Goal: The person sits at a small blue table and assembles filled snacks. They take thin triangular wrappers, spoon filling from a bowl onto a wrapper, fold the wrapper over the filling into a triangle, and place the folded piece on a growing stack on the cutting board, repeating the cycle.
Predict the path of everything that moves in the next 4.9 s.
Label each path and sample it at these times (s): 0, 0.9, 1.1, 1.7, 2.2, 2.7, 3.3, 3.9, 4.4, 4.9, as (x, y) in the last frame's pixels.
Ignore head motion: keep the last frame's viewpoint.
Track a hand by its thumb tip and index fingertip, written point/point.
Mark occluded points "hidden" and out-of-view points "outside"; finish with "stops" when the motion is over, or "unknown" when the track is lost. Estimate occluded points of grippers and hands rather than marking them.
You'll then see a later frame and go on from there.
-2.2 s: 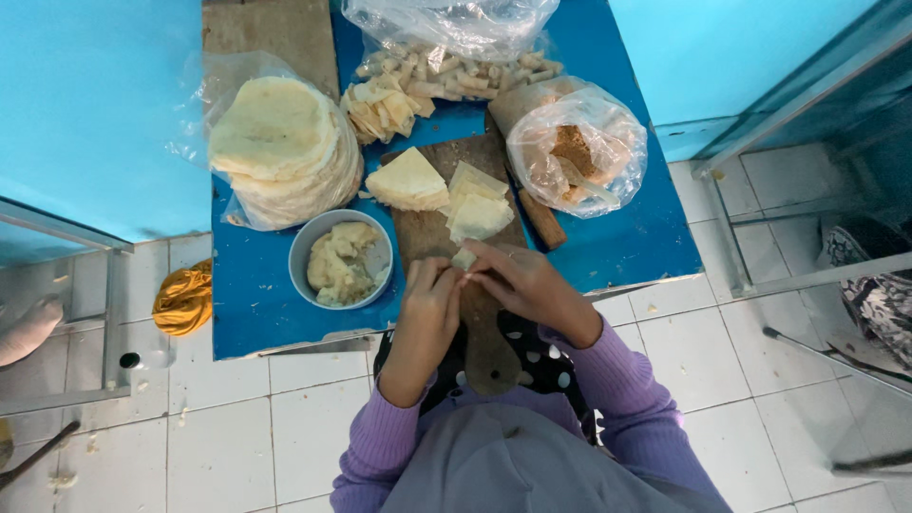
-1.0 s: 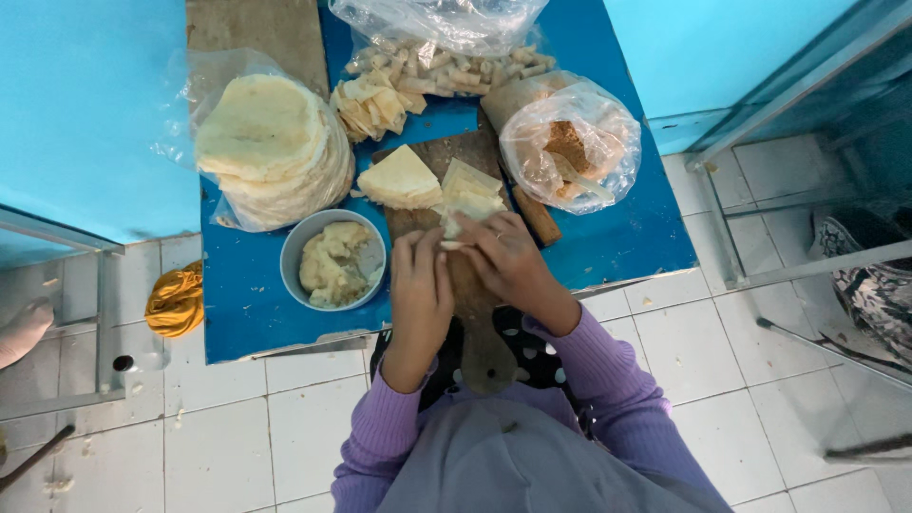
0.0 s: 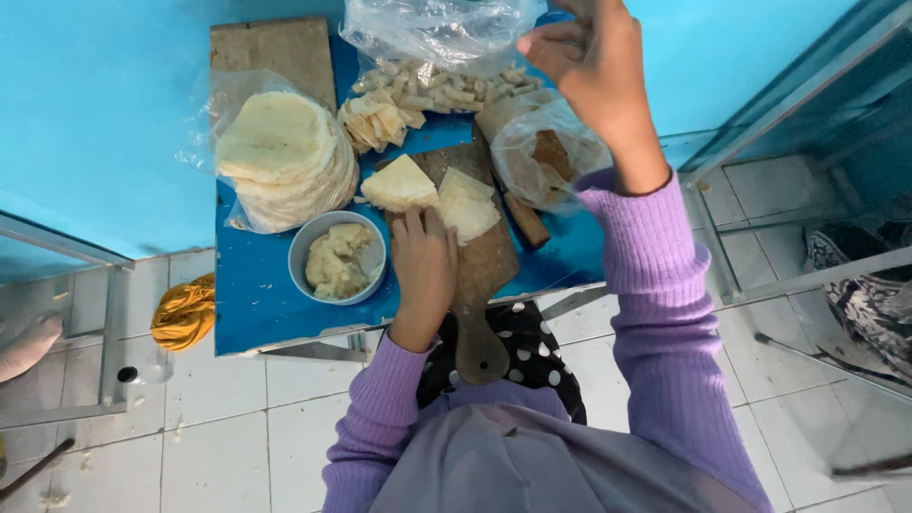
small plastic spoon: (570, 175) (581, 169) (584, 170) (591, 174) (598, 186) (489, 260) (480, 256) (576, 175) (566, 183) (566, 183)
thin triangular wrapper: (470, 217) (470, 217) (472, 217) (466, 265) (469, 267) (460, 268) (462, 269) (461, 267) stops
left hand: (455, 232)/(435, 215) (456, 234)/(445, 223) (464, 231)/(453, 223) (453, 277)/(443, 260) (458, 282)/(447, 265) (439, 275)/(428, 270) (439, 270)/(427, 260) (444, 273)/(437, 263) (447, 274)/(443, 265) (449, 279)/(450, 270)
right hand: (525, 40)/outside (585, 182)/(593, 153) (584, 175)/(584, 140) (592, 182)/(616, 152) (640, 192)/(673, 169) (528, 252)/(536, 222) (521, 252)/(527, 225) (602, 181)/(625, 151) (479, 274)/(490, 231) (471, 271)/(476, 234)

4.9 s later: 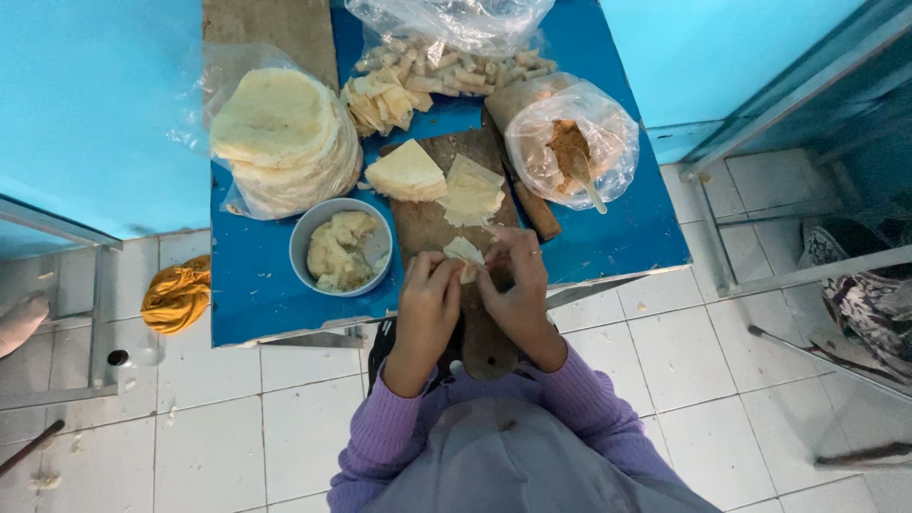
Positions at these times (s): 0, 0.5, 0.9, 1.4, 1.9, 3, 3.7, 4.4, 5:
thin triangular wrapper: (463, 256) (457, 255) (457, 257) (458, 252) (456, 248) (456, 235) (470, 250) hidden hidden
left hand: (458, 274)/(460, 265) (455, 273)/(454, 259) (455, 278)/(455, 269) (457, 273)/(457, 264) (454, 271)/(450, 262) (447, 244)/(451, 234) (482, 257)/(460, 224) (477, 223)/(455, 212) (473, 214)/(457, 194)
right hand: (481, 266)/(490, 228) (475, 270)/(476, 237) (473, 288)/(472, 244) (470, 280)/(469, 216) (471, 269)/(461, 228) (467, 249)/(464, 221) (486, 255)/(486, 205) (605, 168)/(620, 144) (581, 201)/(619, 162)

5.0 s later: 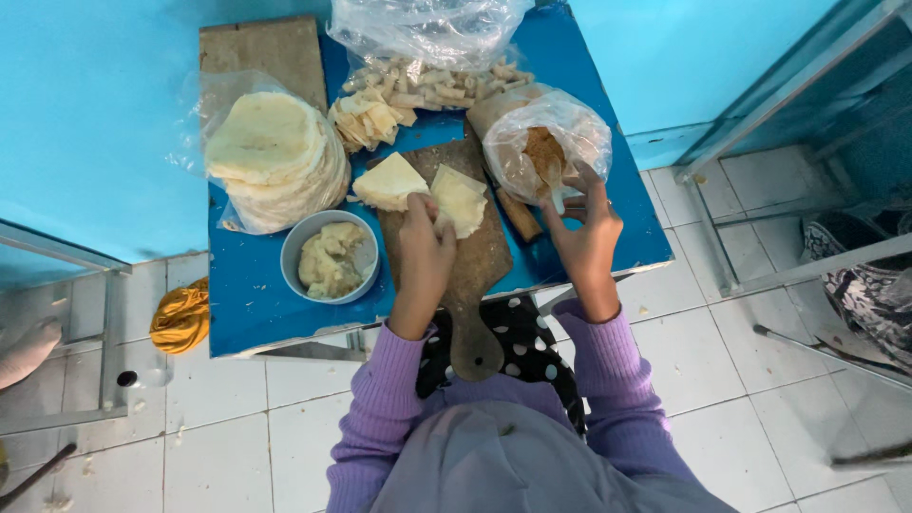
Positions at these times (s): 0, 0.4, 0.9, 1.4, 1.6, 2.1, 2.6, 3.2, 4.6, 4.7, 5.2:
small plastic spoon: (554, 185) (562, 172) (577, 177) (484, 255) (476, 264) (468, 262) (467, 264) (520, 223) (552, 179) stops
thin triangular wrapper: (459, 209) (461, 264) (459, 267) (450, 270) (452, 269) (453, 269) (453, 266) (449, 268) (443, 261) stops
left hand: (449, 221)/(433, 203) (450, 272)/(439, 253) (446, 281)/(435, 252) (427, 278)/(418, 255) (430, 271)/(422, 256) (429, 272)/(419, 255) (448, 272)/(425, 249) (432, 278)/(419, 256) (440, 282)/(439, 266) (439, 283)/(438, 265) (443, 288)/(442, 278)
right hand: (548, 203)/(578, 165) (568, 190)/(579, 170) (598, 183)/(619, 162) (514, 253)/(518, 229) (508, 260)/(512, 245) (508, 265)/(507, 262) (513, 267)/(513, 261) (558, 230)/(580, 211) (456, 282)/(472, 238) (454, 285)/(462, 242) (460, 292)/(448, 245)

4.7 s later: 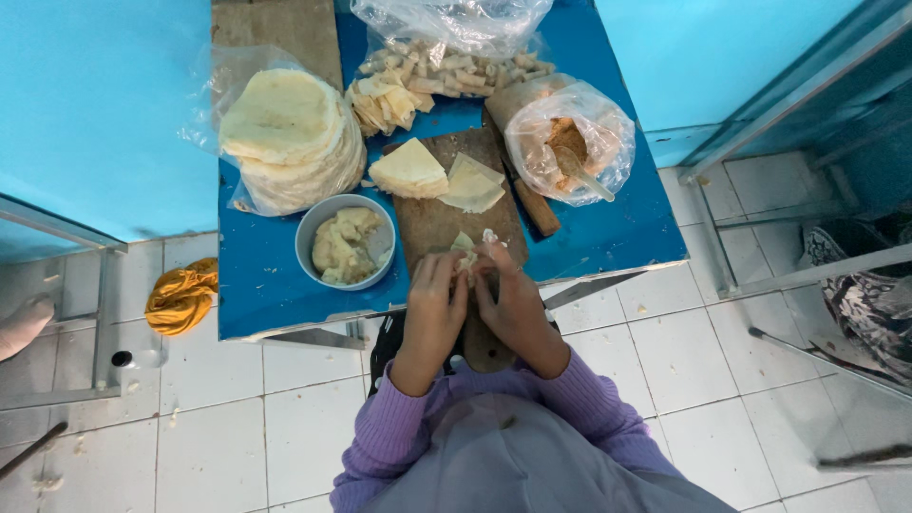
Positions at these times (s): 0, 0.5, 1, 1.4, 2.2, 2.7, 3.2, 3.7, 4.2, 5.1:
thin triangular wrapper: (463, 252) (466, 250) (465, 249) (467, 246) (465, 236) (461, 234) (470, 229) (497, 261) (521, 200) hidden
thin pale wrapper piece: hidden hidden hidden hidden hidden hidden hidden hidden (483, 157) (465, 163)
left hand: (462, 275)/(462, 257) (465, 281)/(466, 270) (462, 268)/(460, 258) (466, 271)/(461, 262) (455, 248)/(455, 242) (452, 238)/(452, 221) (469, 239)/(442, 198) (496, 270)/(473, 217) (461, 227)/(453, 207) (455, 214)/(451, 201)
right hand: (474, 278)/(487, 235) (482, 286)/(476, 237) (480, 268)/(478, 225) (480, 276)/(473, 243) (472, 261)/(471, 228) (474, 243)/(466, 211) (481, 233)/(493, 181) (509, 259)/(509, 205) (538, 209)/(533, 131) (481, 182)/(479, 122)

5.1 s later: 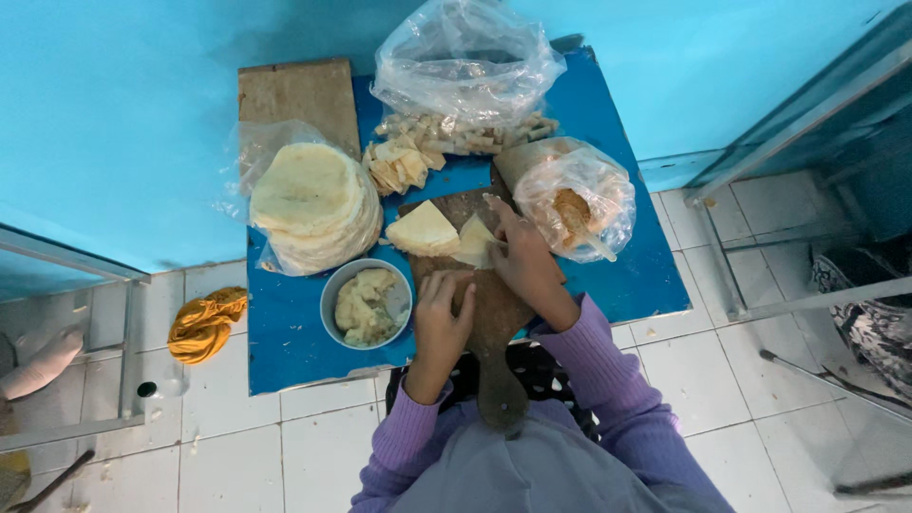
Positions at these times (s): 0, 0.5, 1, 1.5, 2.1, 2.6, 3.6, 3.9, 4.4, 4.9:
small plastic spoon: (593, 241) (593, 241) (593, 241) (593, 241) (581, 226) (592, 232) (501, 315) (493, 317) (515, 310) (590, 244)
thin triangular wrapper: (475, 247) (481, 294) (480, 311) (481, 320) (480, 323) stops
thin pale wrapper piece: (477, 229) (495, 279) (485, 294) (476, 293) stops
left hand: (470, 287)/(467, 275) (467, 298)/(448, 260) (466, 330)/(456, 271) (467, 338)/(449, 282) (464, 336)/(452, 322) (468, 333)/(459, 335) (460, 344)/(451, 328) (454, 341)/(443, 322) (454, 340)/(445, 321) (463, 341)/(456, 325)
right hand: (493, 249)/(491, 198) (493, 293)/(498, 238) (504, 319)/(506, 277) (584, 272)/(601, 255) (592, 242)/(611, 217) (604, 241)/(619, 221) (537, 309)/(540, 288) (531, 324)/(545, 294) (555, 328)/(587, 312) (537, 308)/(550, 289)

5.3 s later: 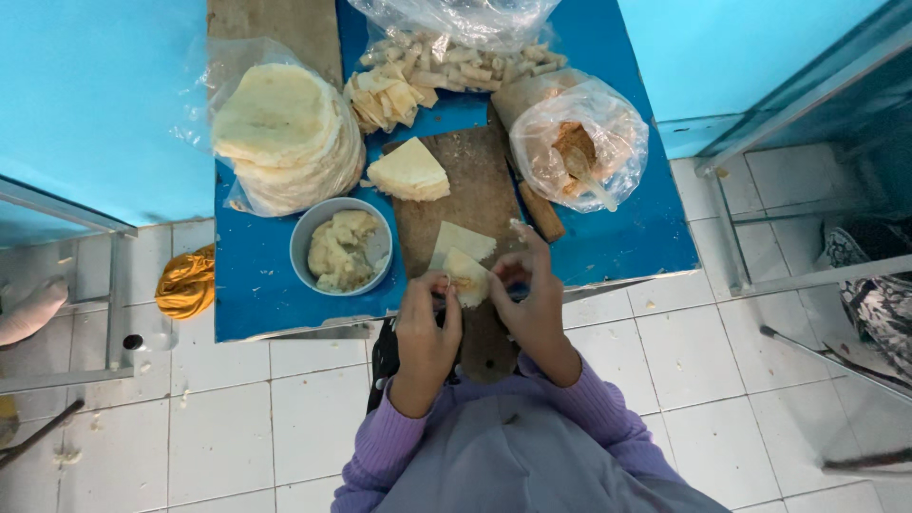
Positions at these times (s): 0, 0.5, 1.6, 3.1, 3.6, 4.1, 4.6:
thin triangular wrapper: (465, 276) (461, 274) (461, 271) (463, 261) (457, 261) (454, 251) (454, 234)
left hand: (452, 286)/(444, 277) (456, 297)/(460, 283) (459, 295)/(459, 285) (452, 275)/(451, 269) (452, 274)/(448, 265) (445, 258)/(445, 241) (447, 259)/(436, 226)
right hand: (488, 275)/(518, 225) (477, 288)/(510, 246) (478, 302)/(482, 279) (472, 273)/(466, 246) (471, 266)/(462, 240) (474, 268)/(461, 224) (469, 241)/(479, 196)

